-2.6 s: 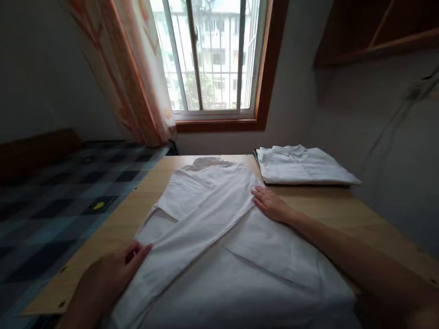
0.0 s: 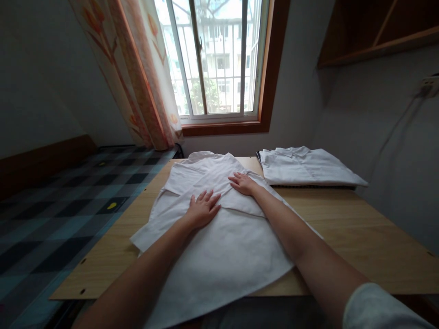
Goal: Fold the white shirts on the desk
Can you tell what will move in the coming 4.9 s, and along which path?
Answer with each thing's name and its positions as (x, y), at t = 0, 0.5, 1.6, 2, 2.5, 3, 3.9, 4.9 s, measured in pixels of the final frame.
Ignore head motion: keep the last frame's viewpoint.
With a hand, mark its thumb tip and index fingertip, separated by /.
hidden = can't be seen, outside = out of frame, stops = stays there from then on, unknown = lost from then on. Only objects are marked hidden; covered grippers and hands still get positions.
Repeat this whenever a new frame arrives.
white collared shirt: (218, 219) (219, 216) (212, 216) (208, 213) (207, 212) (208, 210) (209, 212) (210, 215)
left hand: (219, 203)/(220, 194) (220, 200)/(220, 191) (265, 220)/(265, 206) (255, 204)/(254, 207) (252, 185)/(252, 178) (258, 186)/(253, 181) (255, 186)/(252, 180) (260, 194)/(254, 185)
right hand: (230, 184)/(229, 178) (277, 193)/(274, 188) (271, 216)/(271, 216) (271, 231)/(262, 230) (275, 239)/(267, 237) (290, 248)/(276, 245) (262, 216)/(257, 202) (289, 238)/(278, 237)

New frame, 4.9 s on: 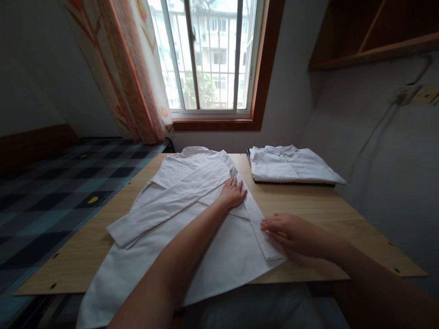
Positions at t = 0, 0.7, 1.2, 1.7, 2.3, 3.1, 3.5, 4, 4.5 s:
white collared shirt: (194, 210) (194, 211) (202, 212) (204, 212) stops
left hand: (246, 191)/(241, 182) (251, 218)/(247, 203) (156, 193)/(148, 188) (154, 208)/(146, 209) (158, 210)/(160, 207) (152, 220)/(152, 221) (131, 262)/(143, 253) (134, 274)/(148, 270) (146, 280)/(146, 284)
right hand: (268, 232)/(259, 231) (227, 177)/(226, 173) (227, 179)/(229, 174) (230, 177)/(231, 173) (230, 177)/(231, 172) (230, 177)/(231, 172) (230, 177)/(231, 172) (230, 177)/(231, 172) (214, 181)/(213, 178)

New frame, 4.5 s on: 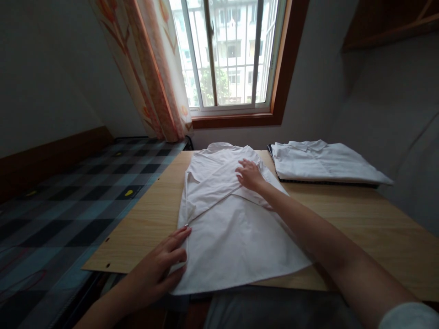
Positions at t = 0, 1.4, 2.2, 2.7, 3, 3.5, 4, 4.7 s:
left hand: (181, 267)/(181, 271) (190, 266)/(189, 269) (189, 266)/(187, 262) (192, 187)/(195, 182) (195, 186)/(196, 175) (197, 180)/(199, 175) stops
right hand: (237, 177)/(235, 174) (193, 202)/(192, 205) (191, 201)/(195, 202) (193, 200)/(196, 200) (193, 200)/(196, 198) (193, 201)/(197, 196) (188, 231)/(180, 229) outside/(174, 298)

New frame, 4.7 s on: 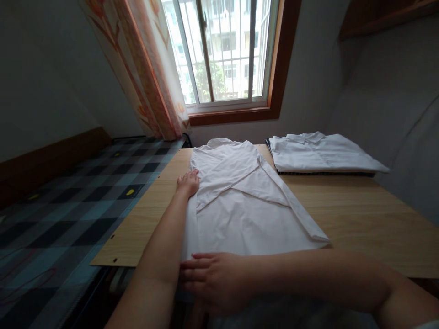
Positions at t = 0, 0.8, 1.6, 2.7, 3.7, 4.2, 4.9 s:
white collared shirt: (236, 201) (234, 202) (235, 205) (232, 204) (234, 208) (236, 212) (237, 205)
left hand: (197, 177)/(198, 171) (202, 178)/(197, 173) (205, 182)/(197, 174) (220, 192)/(221, 182) (221, 202)/(224, 190) unknown
right hand: (196, 318)/(180, 286) (251, 181)/(240, 179) (269, 192)/(269, 181) (227, 190)/(227, 178) (261, 144)/(260, 141) (252, 145)/(255, 147) (254, 146)/(252, 145)

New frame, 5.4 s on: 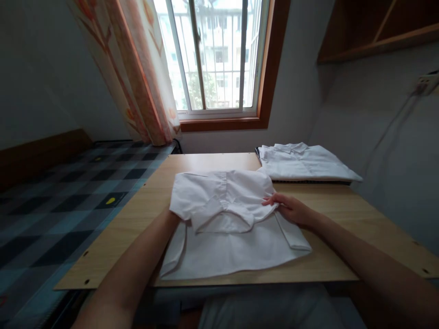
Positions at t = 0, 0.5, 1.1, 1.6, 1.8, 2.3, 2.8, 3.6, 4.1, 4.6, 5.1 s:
white collared shirt: (228, 215) (227, 215) (230, 215) (226, 215) (220, 210) (213, 201) (216, 203) stops
right hand: (275, 205)/(267, 205) (275, 208)/(266, 207) (279, 210)/(271, 208) (243, 225)/(227, 217) (234, 216)/(221, 213) (228, 202)/(215, 198) (241, 216)/(224, 214) (267, 198)/(267, 201) (260, 197)/(264, 202) (268, 208)/(277, 206) (266, 196)/(266, 189)

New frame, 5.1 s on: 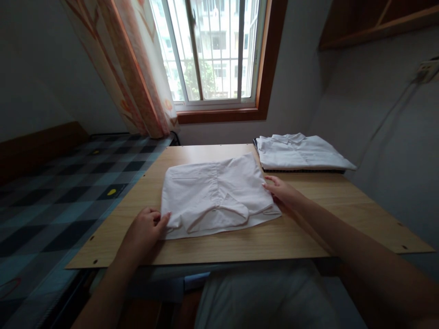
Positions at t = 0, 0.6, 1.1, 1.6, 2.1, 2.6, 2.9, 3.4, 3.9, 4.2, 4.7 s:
right hand: (262, 185)/(262, 179) (260, 189)/(264, 192) (261, 186)/(262, 187) (261, 192)/(258, 192) (265, 197)/(271, 204) (266, 202)/(272, 197) (269, 208)/(269, 191) (276, 219)/(265, 218) (275, 217)/(266, 215) (277, 220)/(267, 220) (277, 220)/(265, 217)

